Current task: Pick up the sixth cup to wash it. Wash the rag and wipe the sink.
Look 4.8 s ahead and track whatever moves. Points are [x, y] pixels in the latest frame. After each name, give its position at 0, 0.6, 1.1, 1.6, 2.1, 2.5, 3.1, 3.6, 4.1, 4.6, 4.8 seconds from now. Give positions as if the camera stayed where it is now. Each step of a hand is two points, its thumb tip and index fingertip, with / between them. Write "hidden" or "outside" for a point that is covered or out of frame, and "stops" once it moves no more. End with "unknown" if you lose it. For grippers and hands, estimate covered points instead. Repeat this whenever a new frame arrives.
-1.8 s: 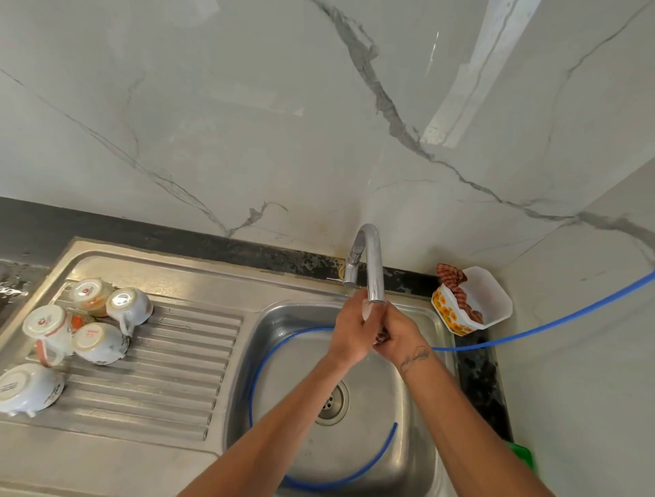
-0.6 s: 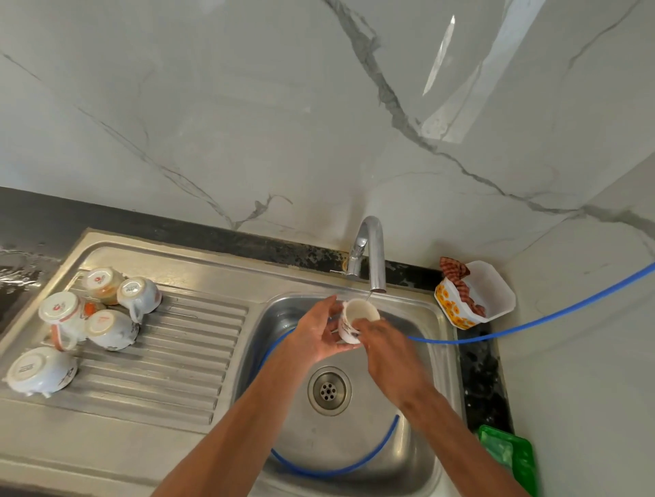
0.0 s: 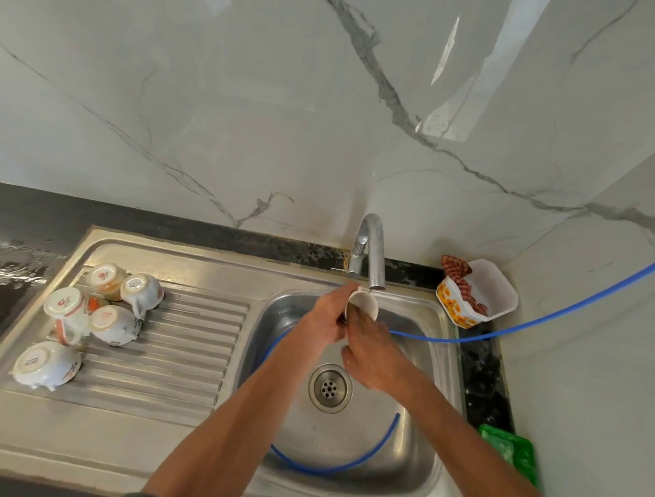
small white patterned cup: [360, 307] [348, 294] [362, 307] [362, 301] [358, 297] [345, 333] [271, 372] [104, 370] [111, 357] [101, 360] [101, 360]
left hand: [368, 293]/[363, 303] [341, 277]/[346, 278] [351, 287]/[359, 292] [356, 277]/[370, 292] [332, 303]/[346, 321] [359, 368]/[344, 321] [262, 404]/[248, 357] [68, 393]/[52, 364] [74, 390]/[61, 358] [233, 401]/[239, 379] [302, 382]/[305, 372]
right hand: [345, 347]/[342, 309] [348, 291]/[342, 291] [369, 290]/[362, 295] [365, 301]/[362, 301] [360, 336]/[347, 315] [362, 330]/[344, 329] [248, 383]/[259, 380] [52, 373]/[66, 373] [77, 357]/[105, 347] [254, 398]/[244, 404] [365, 373]/[358, 373]

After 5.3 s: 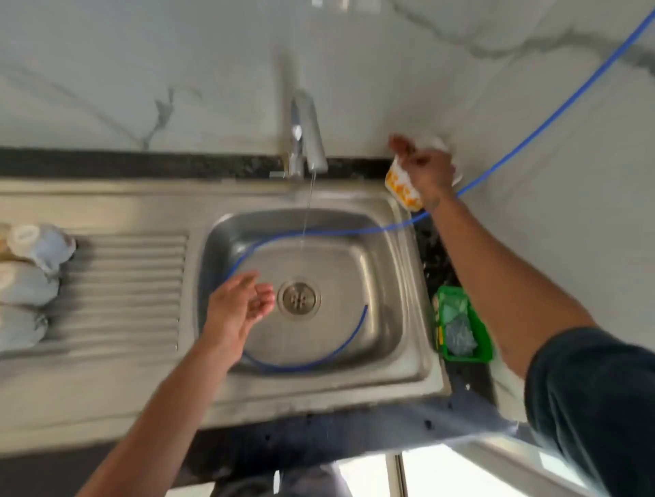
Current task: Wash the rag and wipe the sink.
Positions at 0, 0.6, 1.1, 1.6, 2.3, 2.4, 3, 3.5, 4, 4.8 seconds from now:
red checkered rag: [403, 150] [416, 118] [342, 203] [293, 197] [309, 228] [311, 232] [323, 257] [300, 261] [291, 269] [261, 303]
left hand: [255, 281]/[261, 277] [293, 216]/[305, 222] [300, 200]/[342, 208] [297, 192]/[306, 188] [309, 172]/[321, 183] [317, 172]/[330, 185] [288, 160]/[294, 168] [300, 216]/[314, 233] [305, 276]/[306, 270] [243, 288]/[258, 291]
right hand: [398, 142]/[404, 170] [448, 110]/[441, 121] [379, 178]/[373, 185] [304, 182]/[289, 202] [305, 181]/[297, 192] [316, 176]/[304, 190] [333, 235]/[319, 232] [311, 243]/[311, 242] [312, 231]/[314, 232] [251, 329]/[258, 284]

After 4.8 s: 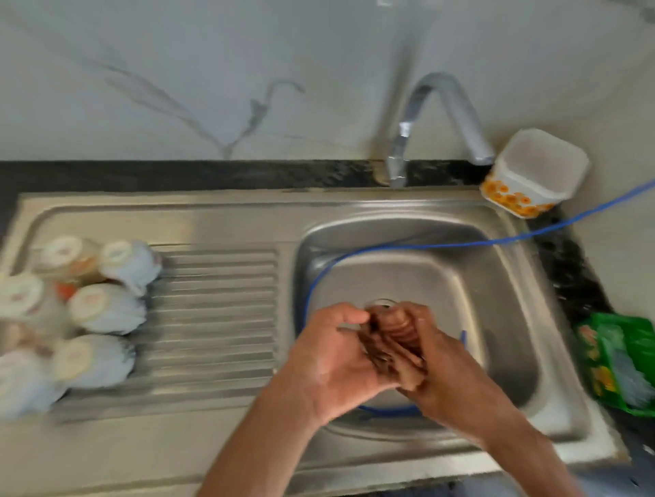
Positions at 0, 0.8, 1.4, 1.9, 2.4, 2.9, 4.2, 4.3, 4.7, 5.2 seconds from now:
red checkered rag: [393, 343] [218, 230] [296, 408] outside [119, 459] [274, 443] [203, 216] [202, 254] [246, 220] [95, 216]
left hand: [377, 325]/[400, 329] [170, 382]/[178, 363] [261, 443]/[267, 391] outside [123, 489]/[105, 474] [289, 487]/[264, 466] [178, 345]/[181, 318] [170, 343]/[178, 319] [182, 311]/[184, 294] [212, 300]/[210, 283]
right hand: [381, 376]/[388, 318] [216, 255]/[203, 229] [288, 433]/[276, 414] outside [135, 496]/[114, 488] [280, 490]/[253, 461] [217, 244]/[190, 217] [208, 277]/[181, 251] [256, 221]/[229, 213] [111, 227]/[86, 227]

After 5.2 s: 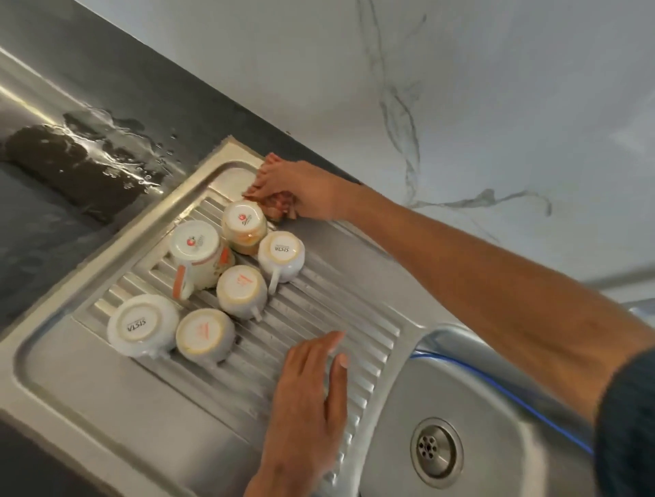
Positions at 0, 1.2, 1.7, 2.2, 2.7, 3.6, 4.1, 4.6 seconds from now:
red checkered rag: [274, 195] outside [396, 416] outside outside [654, 444] [439, 334] [525, 429]
left hand: [342, 358]/[343, 333] [393, 384]/[399, 373] [392, 456]/[396, 415] outside outside [505, 406]/[494, 392] [445, 367]/[441, 338] [445, 386]/[438, 365]
right hand: [280, 213]/[260, 198] outside/[436, 493] [382, 444]/[384, 405] outside outside [654, 441]/[650, 434] [438, 341]/[430, 331] [523, 423]/[513, 428]

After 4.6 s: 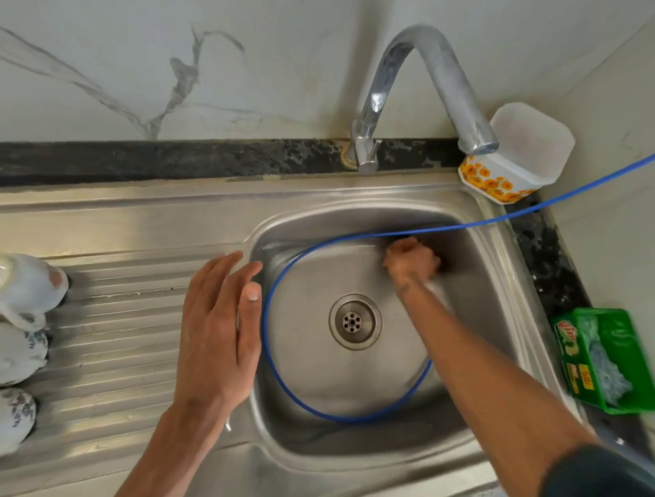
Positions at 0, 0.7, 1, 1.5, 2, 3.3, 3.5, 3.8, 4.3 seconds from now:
red checkered rag: [407, 252] [398, 326] [426, 296] [413, 324] [406, 379] [413, 309] [480, 283] [596, 130] [507, 138]
left hand: [245, 284]/[252, 266] [303, 305]/[303, 292] [304, 302]/[308, 287] [270, 291]/[282, 278] [292, 292]/[304, 286] [351, 299]/[364, 300] [393, 269]/[398, 271] [399, 258]/[407, 258] [388, 231]/[397, 234]
right hand: [403, 249]/[402, 257] [392, 342]/[398, 336] [415, 304]/[415, 292] [410, 321]/[405, 322] [404, 358]/[406, 360] [447, 285]/[402, 293] [493, 272]/[473, 258] [585, 126]/[585, 124] [505, 143]/[502, 144]

